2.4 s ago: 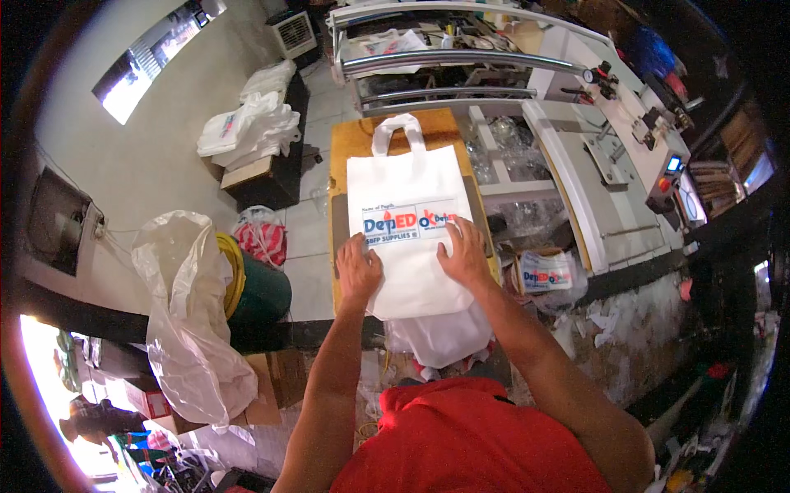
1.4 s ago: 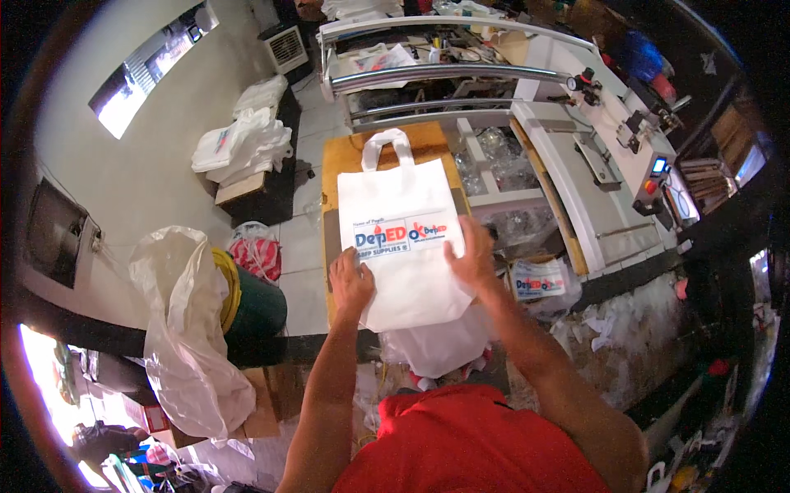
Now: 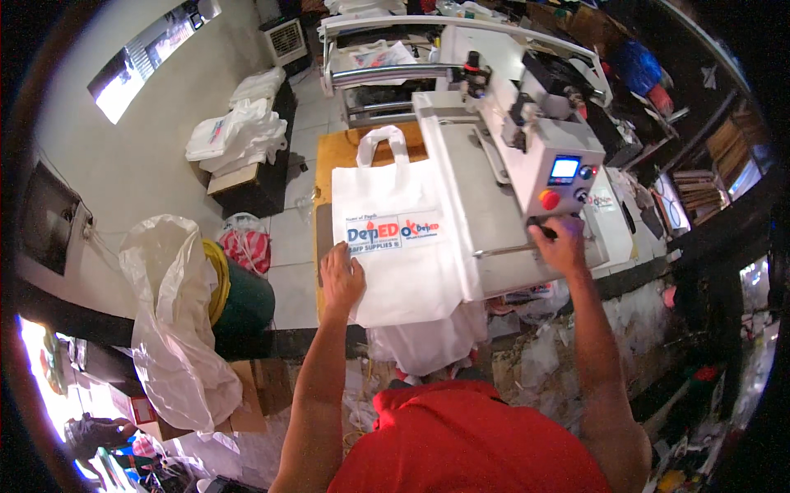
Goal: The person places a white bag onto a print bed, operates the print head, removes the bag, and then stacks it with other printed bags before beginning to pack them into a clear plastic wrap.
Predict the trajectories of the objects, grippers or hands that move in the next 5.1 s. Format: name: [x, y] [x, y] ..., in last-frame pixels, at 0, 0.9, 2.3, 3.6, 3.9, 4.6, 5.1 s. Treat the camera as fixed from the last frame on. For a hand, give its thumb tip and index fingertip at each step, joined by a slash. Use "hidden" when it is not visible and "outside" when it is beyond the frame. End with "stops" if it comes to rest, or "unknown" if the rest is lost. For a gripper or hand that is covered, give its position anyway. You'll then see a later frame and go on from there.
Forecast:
white heat press head with control panel: [518, 166] [531, 156] stops
white tote bag: hidden hidden [513, 340] [581, 208] stops
DepED logo transfer sheet: hidden hidden hidden hidden hidden [498, 289] [520, 281]
left hand: [352, 259]/[346, 243] [304, 375]/[298, 371] [471, 423]/[466, 420] [557, 237]/[553, 219] [559, 238]/[556, 221] [509, 423]/[505, 423] [508, 432]/[500, 430]
right hand: [533, 229]/[544, 230] [462, 339]/[460, 329] [541, 335]/[533, 328] [608, 226]/[608, 218] [611, 225]/[611, 216] [521, 293]/[524, 284] [524, 273]/[525, 269]

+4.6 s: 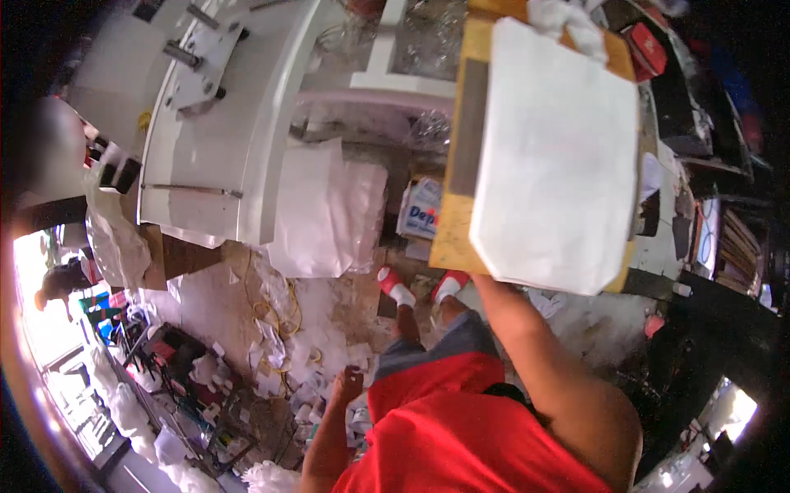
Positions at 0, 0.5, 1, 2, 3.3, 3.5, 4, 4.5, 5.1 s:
DepED logo transfer sheet: [423, 207] [450, 211] [464, 347] [574, 148] [573, 143] stops
left hand: [359, 372]/[357, 369] [354, 380]/[349, 372] [433, 344]/[426, 328] [518, 163]/[521, 137] [511, 163]/[515, 126] [514, 162]/[516, 126] [425, 156]/[421, 120] [134, 228]/[112, 216] [113, 227]/[97, 209]
right hand: [453, 227]/[462, 217] [464, 204]/[468, 198] [493, 343]/[484, 324] [591, 196]/[609, 175] [591, 196]/[613, 173] [593, 197]/[616, 173] [592, 196]/[620, 171] [593, 197]/[610, 173] [592, 191]/[610, 166]

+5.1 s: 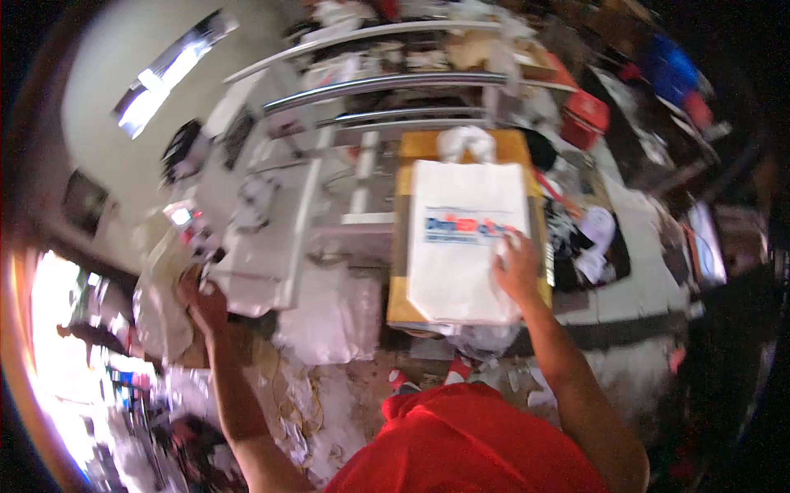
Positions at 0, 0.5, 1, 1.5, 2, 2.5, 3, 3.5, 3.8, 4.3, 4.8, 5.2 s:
white heat press head with control panel: [241, 203] [245, 200] [246, 197] [316, 194] [421, 196] [484, 206] [464, 177] [477, 198] stops
white tote bag: hidden hidden hidden hidden hidden hidden hidden hidden [347, 376] [294, 399] [198, 203] [266, 248]
left hand: [205, 278]/[198, 263] [223, 256]/[216, 249] [227, 259]/[222, 252] [311, 263]/[310, 253] [440, 276]/[432, 263] [353, 343]/[357, 338] [302, 337]/[291, 331] [311, 347]/[308, 342] [317, 391]/[304, 366] [247, 354]/[248, 333] [171, 226]/[168, 216] [233, 259]/[235, 246]
right hand: [500, 256]/[506, 233] [506, 255]/[518, 229] [501, 256]/[515, 229] [503, 255]/[520, 230] [532, 242]/[544, 225] [450, 276]/[463, 268] [518, 272]/[531, 267] [544, 274]/[563, 261] [422, 386]/[427, 383] [344, 413]/[364, 391] [226, 215]/[222, 197] [292, 261]/[294, 251]

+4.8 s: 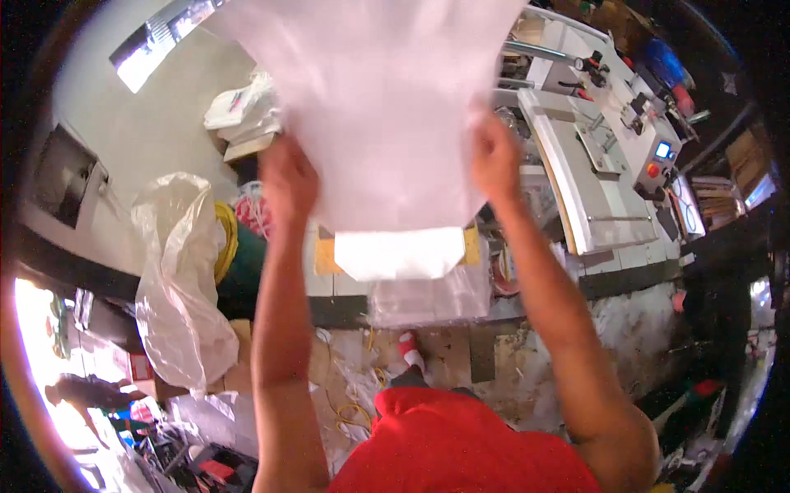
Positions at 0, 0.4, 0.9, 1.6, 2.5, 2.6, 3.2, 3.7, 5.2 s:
white tote bag: [385, 111] [405, 199] stops
DepED logo transfer sheet: [537, 259] [537, 259] [537, 259] [533, 268] [420, 201] [415, 195] [403, 186] stops
left hand: [294, 150]/[291, 134] [350, 217]/[351, 199] [310, 235]/[314, 228] [377, 444]/[375, 442] [391, 209]/[381, 194] [381, 202]/[370, 188] [366, 210]/[363, 195] stops
right hand: [477, 129]/[476, 105] [457, 210]/[458, 198] [497, 222]/[502, 214] [528, 261]/[530, 254] [490, 198]/[496, 177] [482, 191]/[490, 172] [432, 210]/[440, 190] stops

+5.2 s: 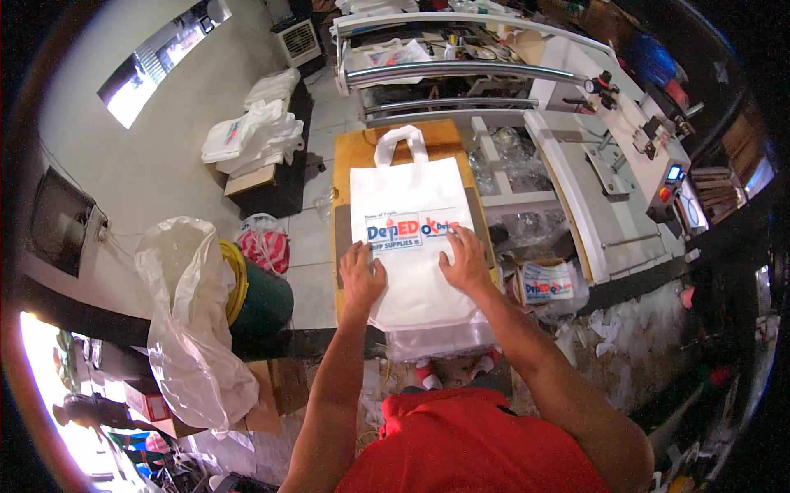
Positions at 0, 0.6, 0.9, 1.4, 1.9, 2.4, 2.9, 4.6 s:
white heat press head with control panel: [620, 173] [620, 173] [620, 173] [620, 173] [620, 163] [621, 164] [573, 166] [379, 186]
left hand: [375, 259]/[368, 242] [375, 259]/[367, 243] [371, 258]/[361, 241] [354, 255]/[345, 238] [353, 254]/[345, 239] [355, 252]/[347, 237] [357, 251]/[348, 238] [422, 396]/[422, 396]
right hand: [444, 252]/[452, 230] [445, 252]/[451, 231] [444, 252]/[452, 227] [595, 215]/[606, 209] [643, 213]/[653, 211] [642, 211]/[651, 208] [589, 223]/[599, 222] [639, 239]/[644, 238]

